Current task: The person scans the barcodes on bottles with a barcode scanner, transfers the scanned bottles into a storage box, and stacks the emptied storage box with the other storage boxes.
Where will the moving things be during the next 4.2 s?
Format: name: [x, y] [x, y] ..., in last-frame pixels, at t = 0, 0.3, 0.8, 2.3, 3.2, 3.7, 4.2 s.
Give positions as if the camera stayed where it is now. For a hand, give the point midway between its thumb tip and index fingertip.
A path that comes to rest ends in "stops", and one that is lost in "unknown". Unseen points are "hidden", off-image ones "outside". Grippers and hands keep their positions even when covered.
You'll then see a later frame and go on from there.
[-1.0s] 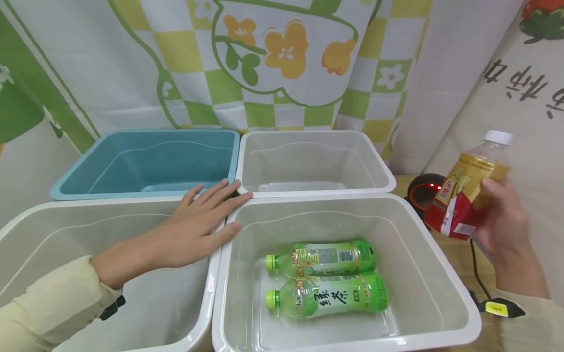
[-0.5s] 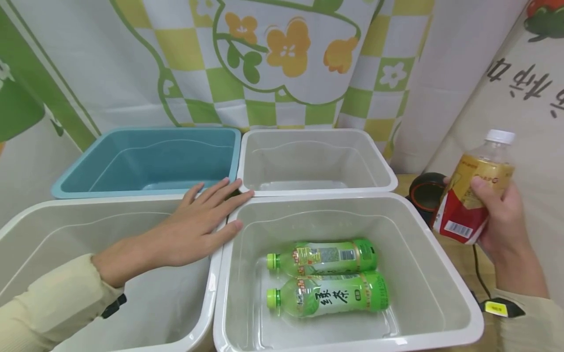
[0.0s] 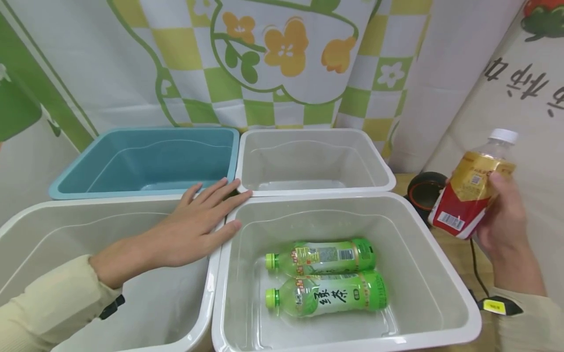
tea bottle with red and gold label: [473, 187] [474, 185] [470, 186] [469, 186] [455, 188] [453, 187] [463, 184]
right hand: [470, 166] [474, 168] [467, 172] [462, 169] [441, 176] [440, 174] [450, 169]

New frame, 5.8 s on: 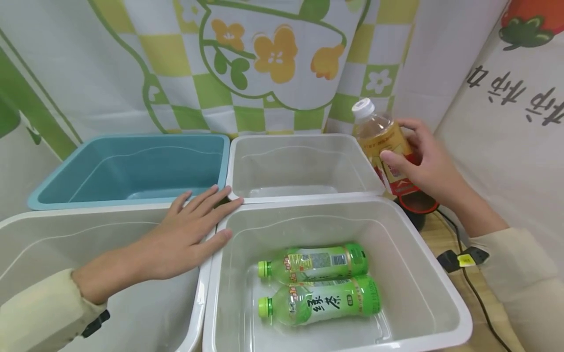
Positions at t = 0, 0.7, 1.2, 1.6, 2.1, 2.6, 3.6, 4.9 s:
tea bottle with red and gold label: [388, 149] [346, 152] [337, 156] [320, 157] [306, 166] [284, 191] stops
right hand: [377, 142] [334, 152] [321, 155] [309, 156] [298, 163] [297, 171] [289, 216] [286, 260]

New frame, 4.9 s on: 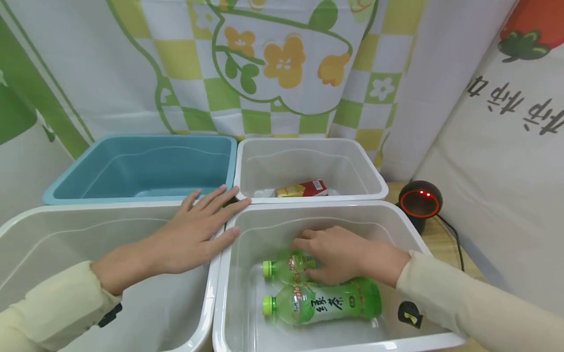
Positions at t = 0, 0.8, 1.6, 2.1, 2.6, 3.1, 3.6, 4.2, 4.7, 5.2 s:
green tea bottle with green cap: [310, 265] [307, 278] [307, 267] [316, 247] [328, 229] [348, 214] [377, 207] [415, 206] [439, 199] [445, 201]
right hand: [290, 259] [288, 274] [284, 264] [289, 240] [303, 222] [324, 210] [351, 195] [387, 182] [421, 174] [438, 180]

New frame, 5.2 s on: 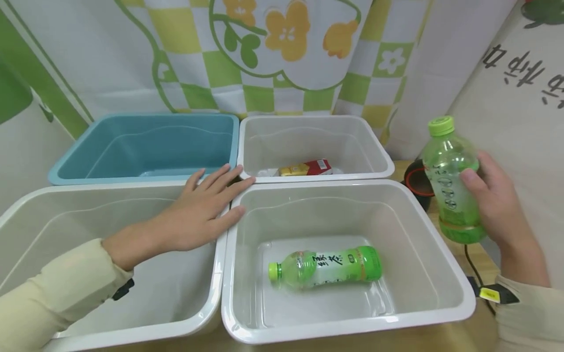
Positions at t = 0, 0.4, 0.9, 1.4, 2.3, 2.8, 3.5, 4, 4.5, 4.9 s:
green tea bottle with green cap: [454, 182] [461, 176] [463, 184] [465, 185] [463, 180] [466, 180] [471, 179] [467, 178] [461, 183] [453, 182]
right hand: [448, 161] [464, 154] [463, 159] [450, 167] [470, 155] unknown

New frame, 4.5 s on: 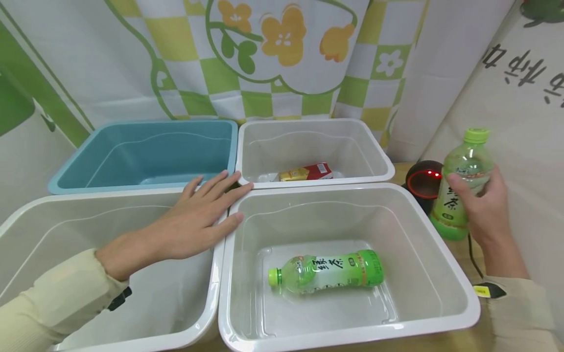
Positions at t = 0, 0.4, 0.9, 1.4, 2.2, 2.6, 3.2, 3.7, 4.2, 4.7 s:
green tea bottle with green cap: [463, 185] [455, 184] [451, 183] [444, 179] [411, 149] [388, 147] [345, 136] [296, 117] [267, 117] [224, 127]
right hand: [446, 168] [443, 165] [441, 164] [434, 166] [396, 142] [369, 142] [333, 134] [284, 117] [258, 117] [232, 129]

